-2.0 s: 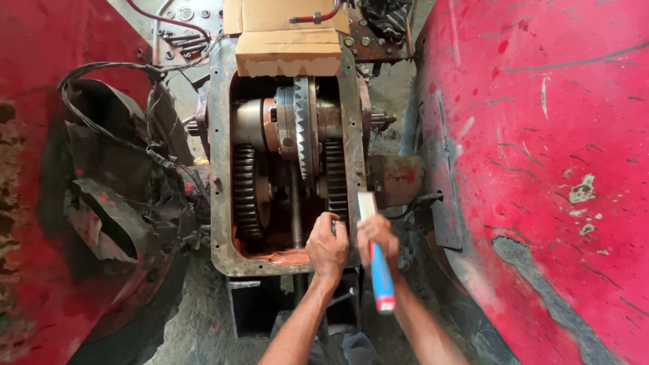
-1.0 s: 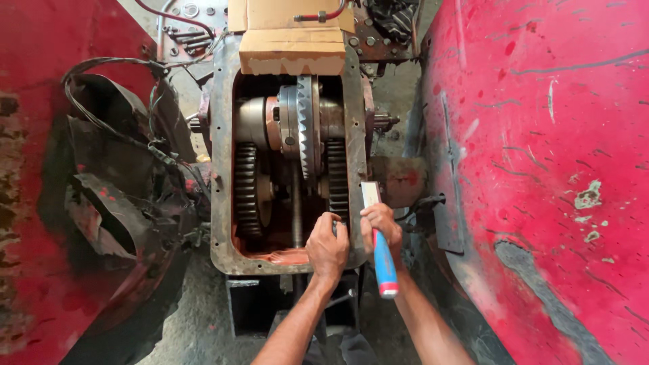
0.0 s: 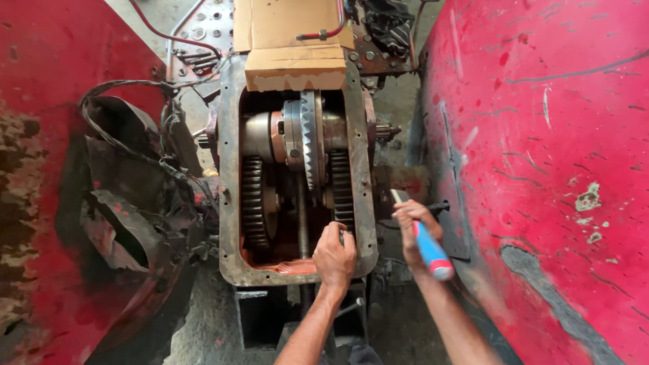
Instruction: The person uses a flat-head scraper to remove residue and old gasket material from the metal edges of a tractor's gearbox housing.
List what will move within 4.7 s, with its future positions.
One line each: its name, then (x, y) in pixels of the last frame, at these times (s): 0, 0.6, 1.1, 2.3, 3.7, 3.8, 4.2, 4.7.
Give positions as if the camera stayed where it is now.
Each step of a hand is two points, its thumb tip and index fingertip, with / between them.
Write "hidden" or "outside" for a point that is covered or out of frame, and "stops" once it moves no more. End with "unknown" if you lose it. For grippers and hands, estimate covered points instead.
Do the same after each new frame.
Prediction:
flat scraper with blue and red handle: (420, 233) (427, 232) (407, 250) (392, 240) (397, 239) (399, 234) (397, 236) (398, 240)
dark grey rag: hidden hidden (380, 271) (376, 252) (385, 251) (385, 248) (384, 250) (383, 254)
left hand: (345, 230)/(342, 229) (348, 235)/(348, 231) (382, 220)/(399, 232) (383, 203)/(397, 221) stops
right hand: (400, 211)/(405, 218) (413, 235)/(423, 228) (390, 258)/(403, 241) (384, 281)/(385, 271) (393, 281)/(396, 272) stops

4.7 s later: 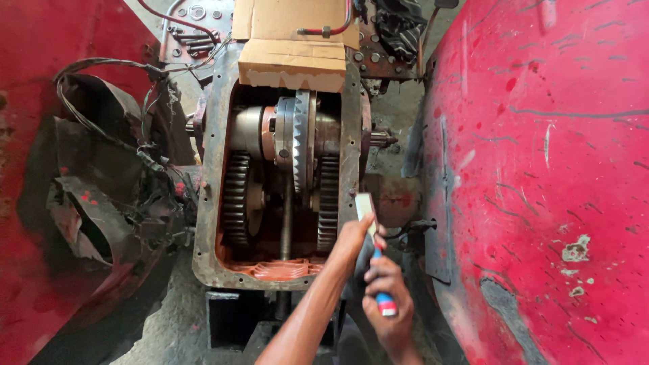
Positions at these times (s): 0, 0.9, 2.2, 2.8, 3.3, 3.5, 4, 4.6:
flat scraper with blue and red handle: (376, 253) (378, 254) (385, 269) (352, 247) (345, 253) (342, 251) (349, 247) (357, 249)
dark grey rag: (362, 264) (365, 263) (369, 276) (334, 265) (331, 266) (326, 264) (332, 261) (340, 261)
left hand: (369, 212)/(382, 231) (371, 216)/(383, 235) (371, 231)/(385, 249) (345, 211)/(357, 230) (343, 211)/(353, 233) (344, 212)/(353, 234) (348, 214)/(357, 235) (355, 217)/(363, 236)
right hand: (365, 298)/(370, 291) (367, 302)/(372, 298) (378, 320)/(383, 315) (340, 295)/(345, 291) (324, 294)/(328, 289) (322, 293)/(327, 289) (323, 292)/(329, 286) (337, 293)/(343, 289)

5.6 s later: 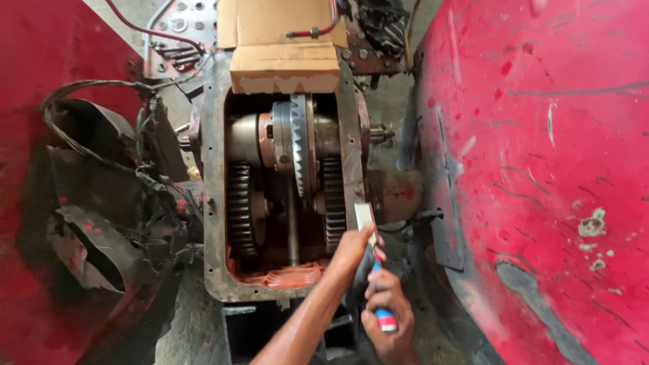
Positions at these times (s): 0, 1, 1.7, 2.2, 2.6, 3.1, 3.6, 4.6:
flat scraper with blue and red handle: (376, 266) (380, 269) (383, 263) (378, 258) (379, 262) (380, 260) (376, 251) (377, 255)
dark grey rag: (360, 277) (367, 273) (374, 269) (369, 263) (369, 266) (370, 265) (364, 257) (366, 260)
right hand: (364, 310)/(371, 306) (385, 284)/(377, 283) (388, 266)/(380, 271) (386, 265)/(381, 277) (386, 265)/(379, 273) (383, 264)/(378, 271) (381, 263)/(376, 267) (381, 266)/(376, 281)

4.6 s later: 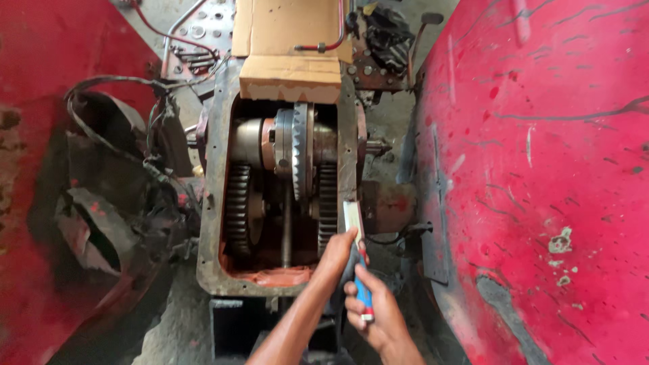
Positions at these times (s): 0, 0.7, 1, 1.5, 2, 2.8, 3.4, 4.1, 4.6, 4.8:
flat scraper with blue and red handle: (360, 263) (361, 262) (366, 256) (369, 248) (381, 227) (374, 98) (358, 107) (352, 102) (349, 92) (351, 94)
dark grey rag: (350, 267) (351, 268) (354, 263) (359, 254) (365, 253) (277, 112) (277, 108) stops
left hand: (354, 233)/(361, 253) (355, 230)/(363, 253) (359, 227)/(367, 249) (364, 209)/(372, 231) (363, 202)/(376, 220) (312, 130)/(316, 118) stops
right hand: (362, 272)/(355, 286) (364, 271)/(358, 285) (368, 272)/(364, 278) (371, 254)/(366, 257) (367, 291)/(402, 240) (366, 65)/(372, 72) (348, 70)/(356, 76) (342, 68)/(348, 71) (329, 58)/(350, 62) (337, 59)/(351, 63)

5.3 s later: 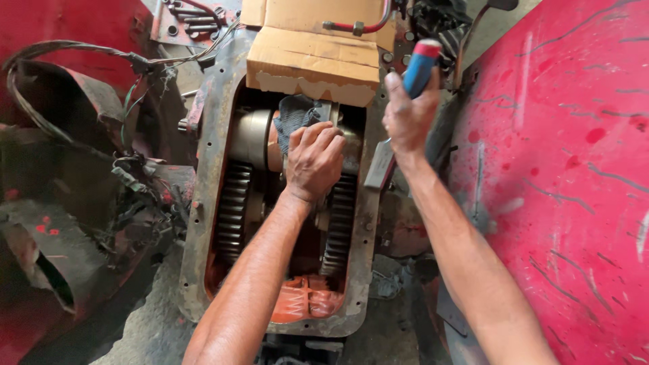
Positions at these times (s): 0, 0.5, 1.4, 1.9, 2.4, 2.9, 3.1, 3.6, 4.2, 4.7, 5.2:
flat scraper with blue and red handle: (399, 119) (395, 120) (388, 142) (394, 131) (387, 146) (387, 142) (375, 146) (388, 152) (394, 137) (387, 154) (383, 144)
right hand: (390, 72)/(405, 74) (385, 80)/(400, 82) (385, 94)/(399, 93) (384, 95)/(400, 93) (381, 101)/(396, 103) (374, 106)/(386, 110) (369, 104)/(380, 106) (378, 108)/(390, 111) (383, 103)/(394, 106) (381, 110)/(393, 111) (375, 107)/(386, 110)

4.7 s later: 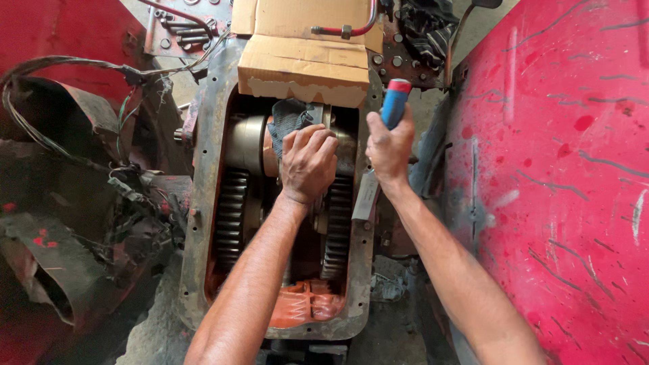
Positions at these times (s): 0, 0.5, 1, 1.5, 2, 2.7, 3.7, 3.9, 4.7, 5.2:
flat scraper with blue and red handle: (379, 152) (374, 142) (368, 151) (371, 135) (359, 150) (373, 147) (415, 262) (416, 264) (442, 270) (459, 245)
right hand: (370, 109)/(382, 109) (365, 106)/(376, 108) (358, 108)/(370, 108) (358, 104)/(367, 106) (350, 104)/(359, 105) (363, 105)/(375, 107) (424, 257)/(443, 248) (427, 260)/(442, 252) (457, 271)/(480, 264) (477, 244)/(497, 234)

